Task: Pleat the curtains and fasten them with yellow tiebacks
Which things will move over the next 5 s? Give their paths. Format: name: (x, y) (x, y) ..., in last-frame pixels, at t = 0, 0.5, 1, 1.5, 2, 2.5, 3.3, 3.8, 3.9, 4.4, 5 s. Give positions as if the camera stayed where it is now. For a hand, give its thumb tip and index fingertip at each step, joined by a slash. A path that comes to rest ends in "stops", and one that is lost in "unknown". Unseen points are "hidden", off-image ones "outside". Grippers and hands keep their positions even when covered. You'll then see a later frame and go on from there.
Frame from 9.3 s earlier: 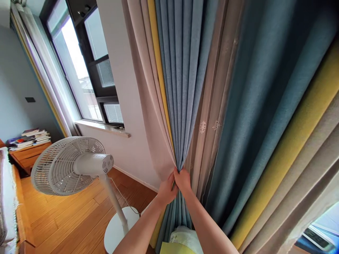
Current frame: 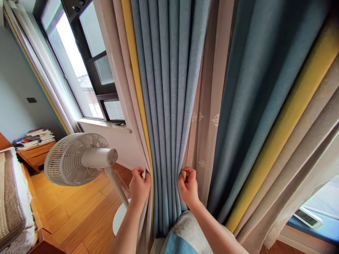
blue, yellow and beige curtain with many pleats: (162, 116) (166, 115) (171, 112) (167, 110) (167, 109) (166, 109) (171, 109) (175, 110) stops
yellow fabric tieback: (183, 174) (176, 174) hidden hidden hidden hidden (179, 174) (176, 169) (175, 171) (172, 168) (175, 170)
left hand: (144, 172)/(140, 170) (162, 173)/(166, 174) (167, 170)/(172, 171) (161, 161)/(158, 158) (163, 164)/(161, 161) (157, 164)/(156, 161) (177, 162)/(175, 164) (170, 166)/(176, 162) (171, 166)/(176, 163) (166, 165)/(169, 166) (172, 167)/(175, 166)
right hand: (183, 175)/(184, 171) (174, 173)/(172, 172) (180, 164)/(179, 162) (175, 169)/(167, 163) (171, 168)/(160, 159) (162, 163)/(162, 162) (182, 171)/(181, 166) (181, 170)/(181, 171) (177, 171)/(176, 171) (177, 162)/(177, 162) (179, 161)/(176, 162)

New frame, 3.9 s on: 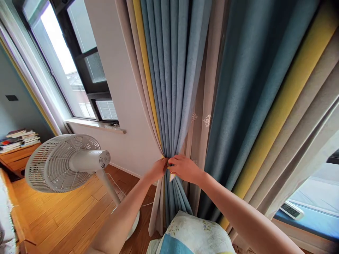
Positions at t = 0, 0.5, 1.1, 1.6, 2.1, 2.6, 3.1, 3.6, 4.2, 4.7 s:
yellow fabric tieback: (171, 171) (168, 169) (170, 170) (172, 171) (172, 170) (170, 169) (169, 165) (168, 165) (167, 164) (167, 162)
left hand: (166, 166)/(171, 164) (161, 166)/(164, 167) (167, 168)/(170, 166) (170, 168)/(172, 166) (170, 164)/(167, 161) (166, 163)/(163, 161) (170, 169)/(172, 168) (170, 172)/(173, 173) (165, 187)/(167, 188) (165, 186)/(156, 179)
right hand: (172, 171)/(171, 172) (172, 162)/(172, 162) (174, 162)/(172, 162) (169, 162)/(169, 160) (170, 160)/(169, 160) (170, 161)/(167, 159) (172, 161)/(168, 161) (170, 161)/(169, 162) (166, 158)/(166, 159) (167, 157)/(167, 157)

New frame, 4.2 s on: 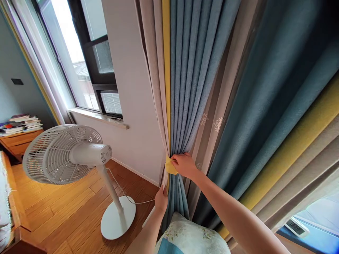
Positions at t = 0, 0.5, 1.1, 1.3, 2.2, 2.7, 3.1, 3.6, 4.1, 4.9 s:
blue, yellow and beige curtain with many pleats: (180, 111) (180, 110) (179, 105) (179, 104) (179, 102) (179, 102) (178, 106) (175, 106) (179, 104) (177, 99)
yellow fabric tieback: (171, 166) (172, 164) (172, 160) (172, 159) (172, 154) stops
left hand: (166, 190)/(168, 191) (166, 189)/(157, 180) (169, 167)/(164, 156) (172, 164)/(163, 151) (168, 170)/(167, 168) (169, 165)/(168, 165) (167, 167)/(167, 167) (172, 169)/(172, 166) (173, 165)/(173, 166) (193, 193)/(193, 194)
right hand: (172, 161)/(172, 161) (172, 160)/(172, 159) (175, 167)/(177, 161) (177, 166)/(176, 166) (177, 176)/(180, 171) (175, 167)/(176, 171) (178, 171)/(177, 176) (179, 167)/(179, 166) (180, 170)/(180, 171) (204, 202)/(200, 205)

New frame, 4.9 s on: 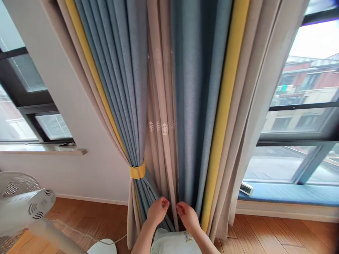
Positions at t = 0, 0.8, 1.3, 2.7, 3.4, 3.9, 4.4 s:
blue, yellow and beige curtain with broad folds: (216, 120) (212, 111) (219, 111) (218, 118) (218, 119) stops
left hand: (166, 200)/(167, 202) (190, 164)/(188, 164) (197, 174)/(194, 176) (208, 184)/(206, 176) (211, 184)/(209, 177) (212, 180)/(209, 173) (211, 179)/(207, 173)
right hand: (178, 205)/(175, 209) (209, 195)/(205, 192) (210, 180)/(213, 178) (225, 190)/(225, 188) (238, 186)/(244, 181) (218, 190)/(218, 187) (239, 187)/(248, 182)

